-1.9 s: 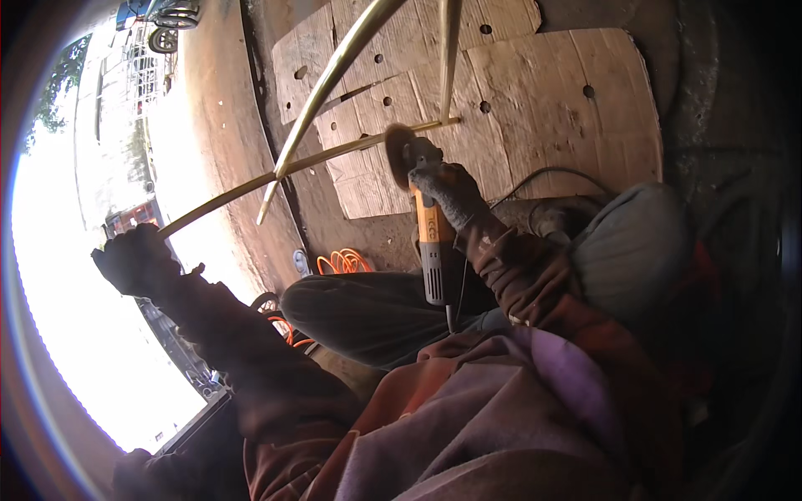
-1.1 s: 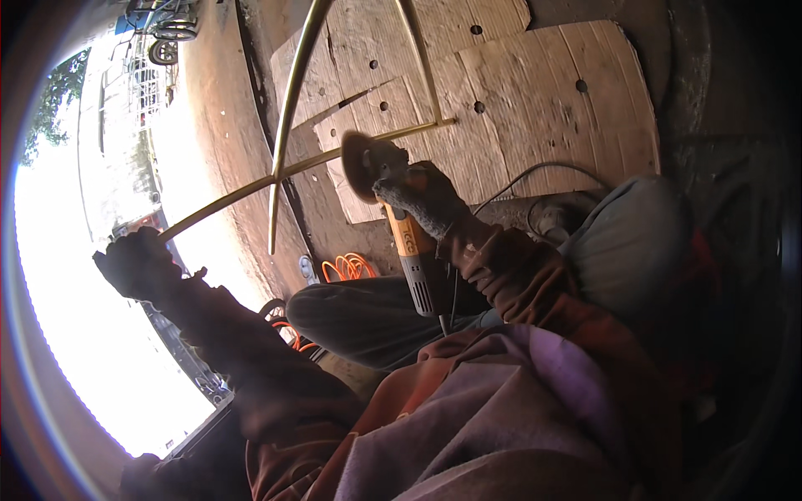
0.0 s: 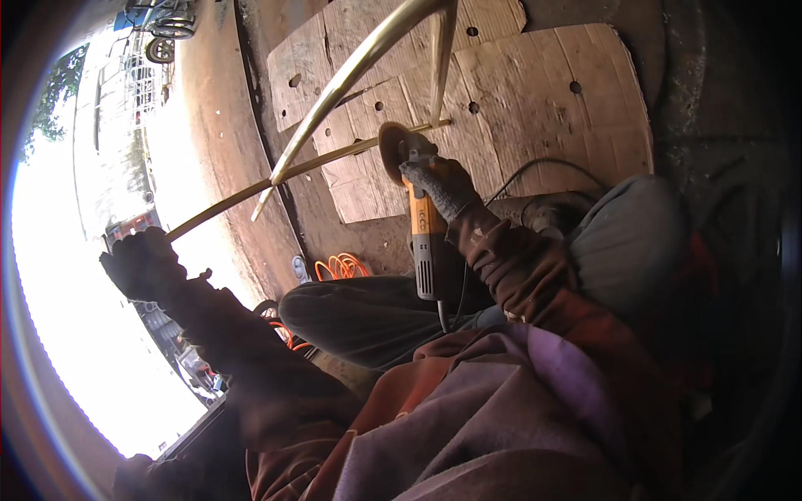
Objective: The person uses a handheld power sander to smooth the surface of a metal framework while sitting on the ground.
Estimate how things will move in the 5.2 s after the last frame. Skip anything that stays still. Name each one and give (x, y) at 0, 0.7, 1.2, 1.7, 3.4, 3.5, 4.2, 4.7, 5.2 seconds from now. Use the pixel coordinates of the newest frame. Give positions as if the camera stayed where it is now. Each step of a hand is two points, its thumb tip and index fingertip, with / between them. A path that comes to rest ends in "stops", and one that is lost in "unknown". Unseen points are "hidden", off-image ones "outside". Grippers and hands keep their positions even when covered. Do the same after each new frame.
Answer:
orange and gray power sander: (420, 209) (430, 206) (404, 216) (376, 232) (423, 198) (431, 197) (387, 228) (408, 215) (413, 211)
left hand: (133, 236)/(140, 241) (119, 240)/(126, 251) (140, 235)/(144, 244) (115, 245)/(135, 262) (142, 217)/(152, 243) (128, 226)/(142, 248) (124, 220)/(133, 248) (113, 256)/(123, 268) (135, 239)/(139, 244)
right hand: (406, 171)/(405, 171) (415, 164)/(414, 166) (386, 183)/(386, 174) (356, 198)/(362, 186) (410, 160)/(403, 160) (417, 159)/(414, 159) (369, 186)/(368, 175) (390, 176)/(389, 173) (393, 175)/(395, 173)

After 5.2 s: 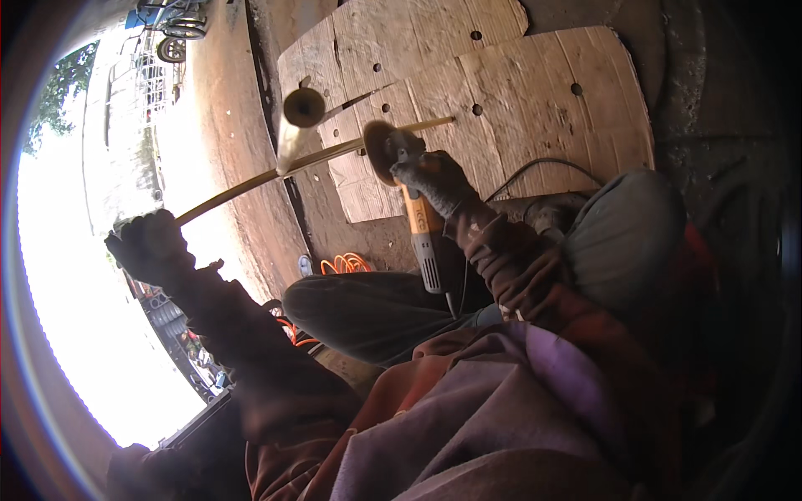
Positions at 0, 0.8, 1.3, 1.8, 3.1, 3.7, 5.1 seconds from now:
orange and gray power sander: (416, 208) (428, 199) (386, 224) (381, 219) (408, 209) (375, 237) (403, 205)
brass-colored metal tube framework: (282, 172) (286, 186) (282, 183) (293, 160) (287, 156) (286, 161) (271, 155)
left hand: (144, 229)/(148, 234) (143, 251)/(159, 262) (147, 242)/(162, 252) (148, 211)/(156, 234) (152, 209)/(154, 221) (148, 207)/(152, 230) (148, 192)/(153, 200)
right hand: (398, 173)/(400, 172) (409, 163)/(412, 163) (366, 184)/(370, 178) (366, 182)/(366, 175) (393, 169)/(392, 177) (364, 203)/(367, 200) (394, 165)/(391, 164)

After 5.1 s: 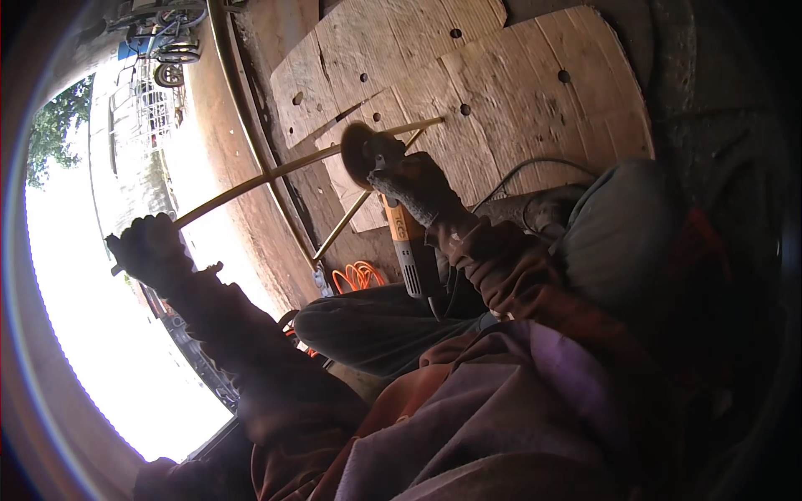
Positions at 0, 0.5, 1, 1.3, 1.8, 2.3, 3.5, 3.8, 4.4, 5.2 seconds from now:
orange and gray power sander: (397, 215) (395, 209) (392, 211) (388, 216) (397, 206) (376, 218) (561, 169) (556, 143) (540, 157) (396, 263)
brass-colored metal tube framework: (269, 175) (270, 166) (270, 169) (273, 165) (273, 166) (273, 154) (283, 143) (317, 301) (265, 301) (238, 246)
left hand: (155, 223)/(161, 231) (132, 224)/(137, 236) (122, 225)/(130, 241) (111, 216)/(138, 234) (117, 224)/(127, 242) (110, 207)/(131, 230) (337, 198)/(353, 198) (233, 246)/(251, 231) (106, 312)/(143, 237) (136, 231)/(161, 224)
right hand: (384, 177)/(383, 176) (389, 169)/(384, 167) (393, 168)/(384, 171) (392, 172)/(384, 174) (412, 162)/(395, 168) (380, 178)/(372, 181) (614, 98)/(545, 87) (585, 66)/(530, 67) (544, 105)/(509, 103) (378, 281)/(380, 227)

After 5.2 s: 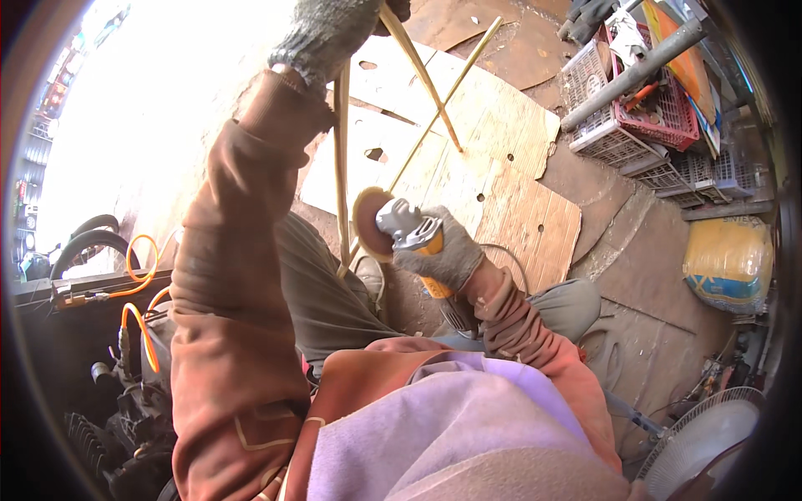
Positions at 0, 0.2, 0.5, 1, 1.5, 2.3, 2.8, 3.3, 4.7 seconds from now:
orange and gray power sander: (424, 254) (439, 235) (466, 207) (463, 205) (473, 179) (500, 193) (455, 210) (485, 198) (631, 328)
brass-colored metal tube framework: (432, 119) (426, 111) (438, 112) (378, 192) (383, 204) (421, 172) (412, 158) (401, 170) (535, 166)
left hand: outside outside outside/(476, 26) (543, 28)/(531, 49) (566, 58)/(559, 61) (531, 8)/(509, 31) outside outside (651, 24)/(623, 33)
right hand: (403, 257)/(418, 219) (415, 234)/(435, 198) (438, 218)/(463, 180) (445, 218)/(471, 174) (452, 209)/(478, 167) (466, 201)/(489, 170) (427, 232)/(446, 193) (455, 210)/(477, 175) (596, 353)/(655, 291)

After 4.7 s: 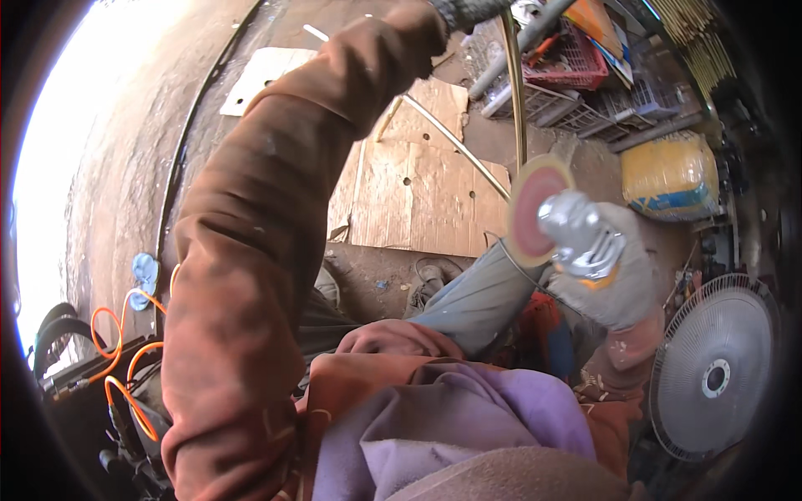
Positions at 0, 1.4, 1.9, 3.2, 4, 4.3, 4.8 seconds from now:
orange and gray power sander: (581, 244) (428, 193) (426, 178) (415, 190) (457, 217) (519, 275) (548, 279)
brass-colored metal tube framework: (445, 132) (465, 153) (487, 168) (459, 146) (447, 135) (405, 125) (383, 149)
left hand: outside (558, 14)/(531, 20) (581, 38)/(557, 32) outside outside outside outside
right hand: (557, 277)/(592, 204) (412, 204)/(449, 177) (411, 191)/(447, 161) (392, 197)/(439, 165) (440, 205)/(460, 196) (549, 256)/(530, 241) (589, 265)/(555, 257)

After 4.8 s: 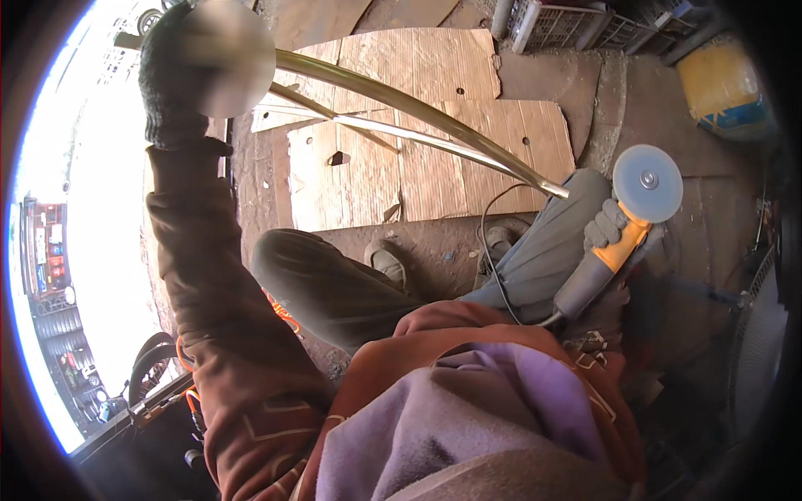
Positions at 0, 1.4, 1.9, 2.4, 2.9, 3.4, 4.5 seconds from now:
orange and gray power sander: (617, 240) (615, 240) (616, 239) (728, 134) hidden (653, 235) (610, 215)
brass-colored metal tube framework: (395, 130) (403, 132) (395, 126) (437, 120) (424, 98) (492, 163) (483, 157)
left hand: (205, 35)/(195, 18) (194, 3)/(211, 2) outside outside outside outside outside

